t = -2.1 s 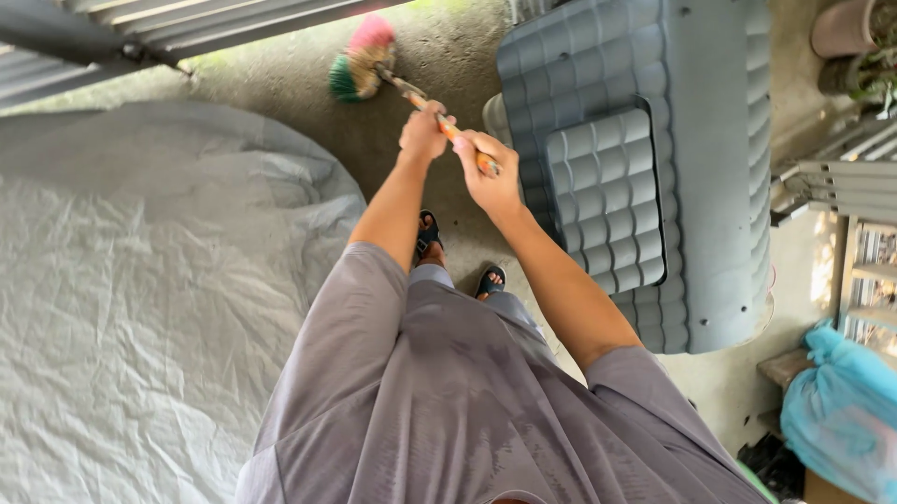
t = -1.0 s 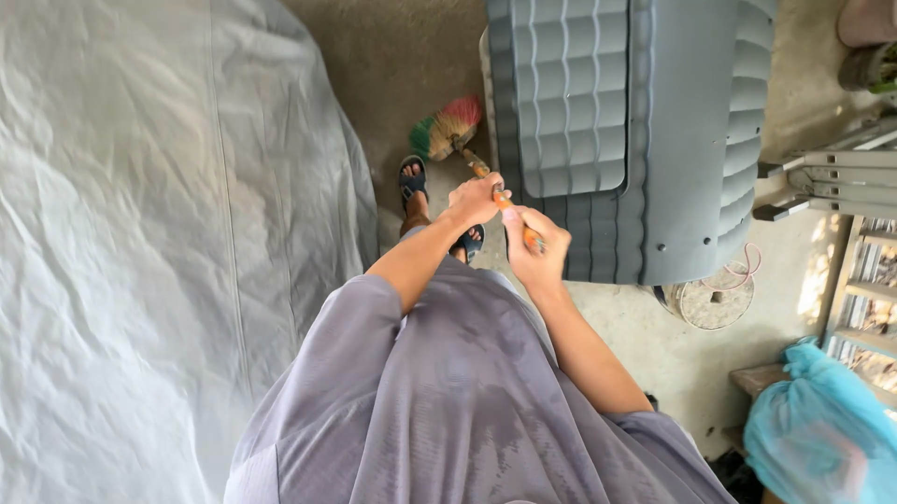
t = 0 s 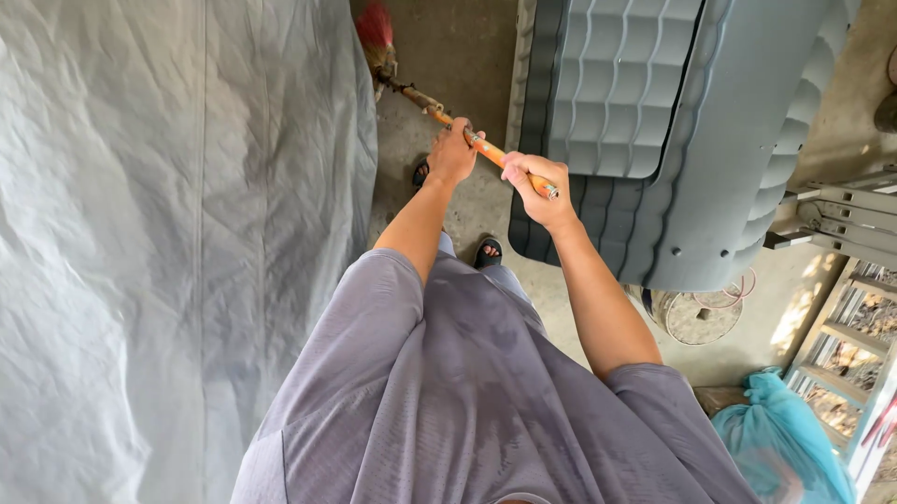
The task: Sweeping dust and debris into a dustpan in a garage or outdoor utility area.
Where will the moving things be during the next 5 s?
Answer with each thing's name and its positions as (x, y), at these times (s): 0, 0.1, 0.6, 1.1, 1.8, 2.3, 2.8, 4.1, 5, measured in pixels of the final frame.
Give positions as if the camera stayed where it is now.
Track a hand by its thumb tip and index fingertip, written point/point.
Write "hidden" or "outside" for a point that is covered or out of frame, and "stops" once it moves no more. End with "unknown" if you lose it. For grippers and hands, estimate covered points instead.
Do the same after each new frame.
orange-handled broom with multicolored bristles: (435, 111) (436, 138) (466, 213) (479, 199) (452, 182) (464, 196) (455, 227) (474, 254) (440, 318)
left hand: (482, 135)/(467, 130) (483, 151)/(468, 146) (509, 211)/(492, 206) (529, 208)/(511, 200) (483, 189)/(468, 183) (500, 206)/(485, 201) (490, 236)/(477, 232) (502, 246)/(491, 241) (474, 301)/(463, 296)
right hand: (509, 166)/(512, 176) (513, 187)/(513, 192) (541, 279)/(543, 276) (558, 302)/(557, 308) (471, 249)/(472, 248) (495, 310)/(500, 302) (480, 332)/(482, 325) (502, 344)/(504, 338) (476, 400)/(472, 396)

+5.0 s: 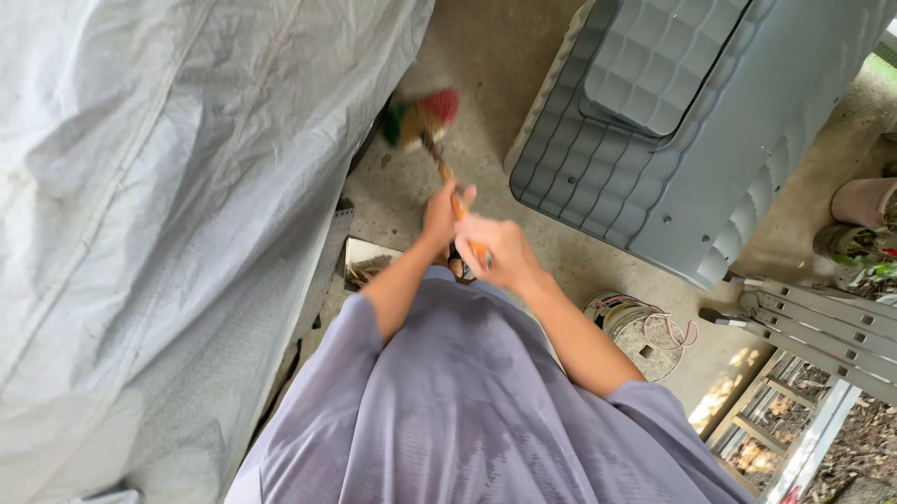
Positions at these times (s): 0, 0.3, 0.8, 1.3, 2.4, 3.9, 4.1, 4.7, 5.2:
orange-handled broom with multicolored bristles: (446, 172) (475, 141) (484, 144) (518, 121) (467, 208) (423, 295) (417, 327) (458, 327) (461, 294)
left hand: (475, 191)/(463, 189) (504, 190)/(491, 187) (492, 188)/(481, 183) (516, 166)/(507, 160) (494, 223)/(484, 215) (454, 312)/(442, 295) (460, 329)/(448, 325) (503, 334)/(483, 325) (484, 294)/(474, 286)
right hand: (463, 242)/(461, 235) (485, 260)/(487, 250) (468, 211)/(468, 207) (478, 197)/(483, 194) (501, 277)/(494, 267) (446, 382)/(439, 376) (452, 443)/(439, 436) (504, 440)/(500, 436) (487, 377)/(484, 376)

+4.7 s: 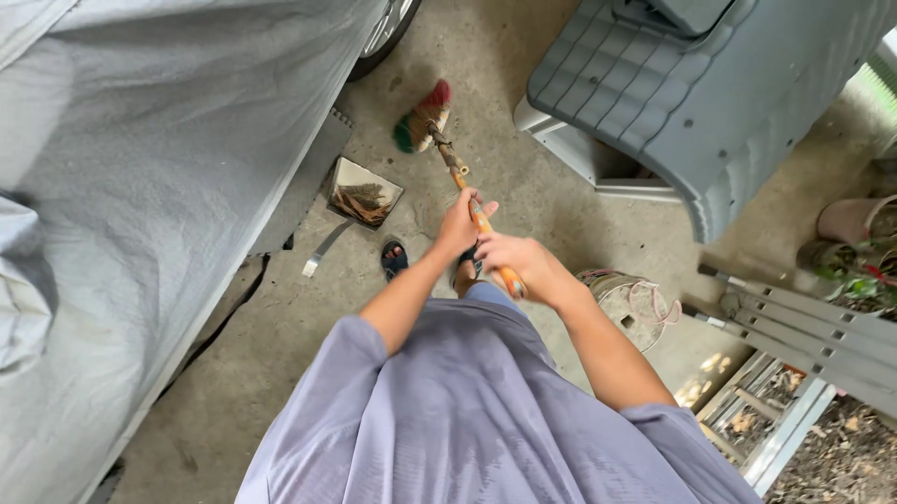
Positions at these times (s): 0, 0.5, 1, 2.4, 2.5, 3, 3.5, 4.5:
orange-handled broom with multicolored bristles: (457, 171) (465, 146) (487, 131) (543, 234) (530, 217) (400, 177) (442, 187) (436, 168)
left hand: (499, 210)/(478, 202) (484, 176)/(475, 166) (487, 181)/(485, 167) (521, 256)/(519, 248) (509, 239)/(506, 230) (404, 211)/(394, 202) (436, 266)/(446, 240) (335, 236)/(331, 240)
right hand: (491, 280)/(489, 270) (481, 222)/(479, 217) (454, 230)/(453, 218) (484, 240)/(493, 243) (457, 224)/(466, 230) (336, 240)/(347, 242) (449, 198)/(445, 205) (430, 184)/(441, 168)

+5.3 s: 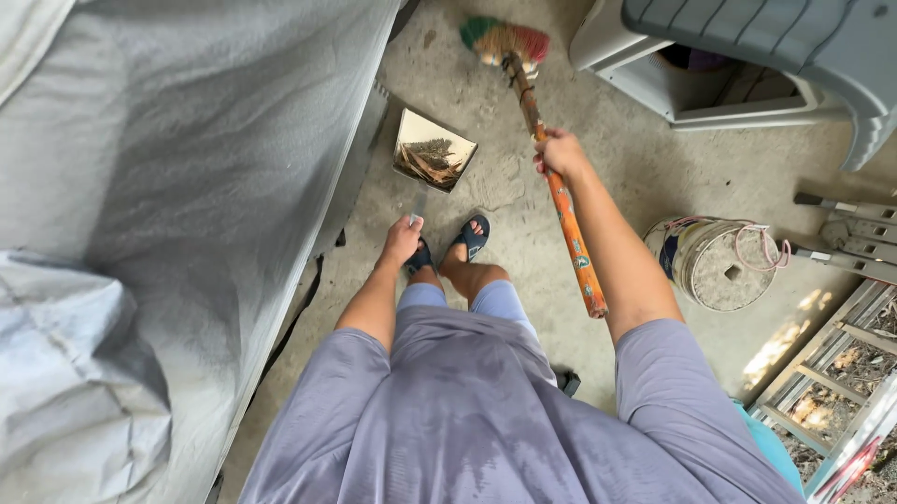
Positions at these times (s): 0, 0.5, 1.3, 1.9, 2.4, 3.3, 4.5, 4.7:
orange-handled broom with multicolored bristles: (537, 129) (531, 208) (543, 222) (498, 226) (490, 185) (497, 284) (456, 214) (421, 174)
long-handled metal dustpan: (432, 151) (442, 135) (438, 147) (424, 166) (413, 184) (414, 204) (401, 191) (399, 196)
left hand: (421, 216)/(419, 227) (453, 174)/(443, 181) (447, 190)/(438, 196) (428, 217)/(420, 222) (402, 242)/(397, 244) (390, 262)/(378, 261) (331, 254)/(316, 219) (331, 258)/(312, 227)
right hand: (538, 143)/(543, 127) (538, 223)/(534, 205) (553, 241)/(549, 224) (501, 248)/(502, 232) (490, 218)/(497, 199) (504, 316)/(503, 298) (453, 217)/(446, 223) (408, 171)/(398, 168)

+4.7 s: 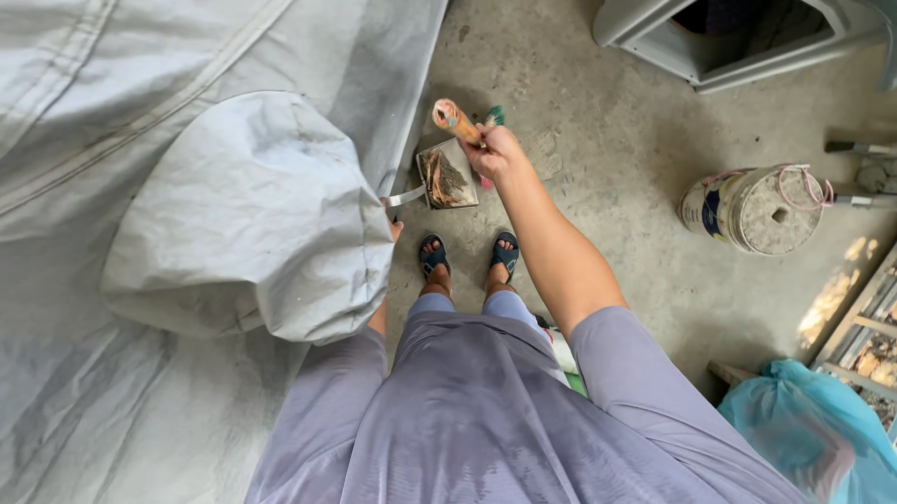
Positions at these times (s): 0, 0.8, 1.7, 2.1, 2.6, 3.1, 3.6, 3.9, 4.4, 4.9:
orange-handled broom with multicolored bristles: (476, 140) (400, 141) (424, 157) stops
gray plastic doghouse: (729, 34) (729, 34) (729, 34) (729, 34) (729, 34) outside outside outside outside (760, 41)
left hand: (405, 220)/(386, 193) (427, 132)/(422, 131) (535, 156)/(515, 148) (696, 115)/(668, 108) (776, 21)/(757, 28) outside outside outside/(736, 3) (686, 68)/(695, 73) (654, 141)/(663, 143)
right hand: (475, 126)/(465, 125) (439, 130)/(434, 116) (640, 129)/(628, 121) (835, 115)/(814, 107) outside outside/(848, 39) (877, 12)/(841, 13) (864, 36)/(828, 38) (817, 106)/(783, 105) (785, 178)/(754, 174)

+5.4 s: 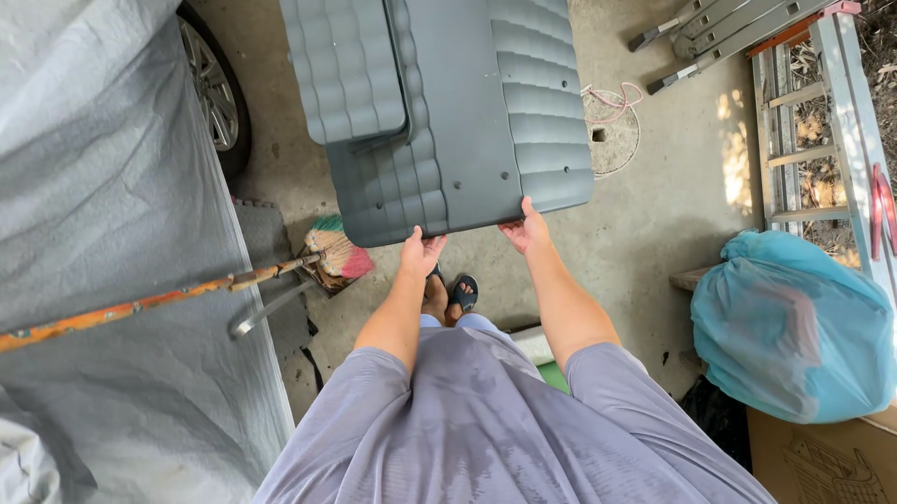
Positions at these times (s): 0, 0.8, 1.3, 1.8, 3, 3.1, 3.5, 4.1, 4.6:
orange-handled broom with multicolored bristles: (231, 283) (231, 283) (231, 283) (231, 283) (216, 247) (223, 255) (292, 226) (325, 195) (315, 171)
long-handled metal dustpan: (331, 269) (331, 269) (331, 269) (331, 269) (331, 269) (331, 269) (325, 263) (323, 246) (302, 184)
gray plastic doghouse: (446, 101) (477, 189) (478, 220) (496, 252) (453, 225) stops
left hand: (417, 224)/(426, 223) (451, 319)/(461, 315) (456, 353)/(468, 351) (482, 415)/(489, 415) (232, 337)/(222, 324) (241, 336)/(232, 322) (258, 325)/(253, 311) (269, 300)/(260, 295) (238, 243)/(231, 241)
right hand: (528, 195)/(511, 200) (564, 301)/(549, 299) (569, 341)/(554, 337) (591, 383)/(577, 378) (151, 295)/(143, 271) (152, 294)/(146, 278) (197, 242)/(197, 244) (264, 210)/(259, 209) (239, 164)/(246, 158)

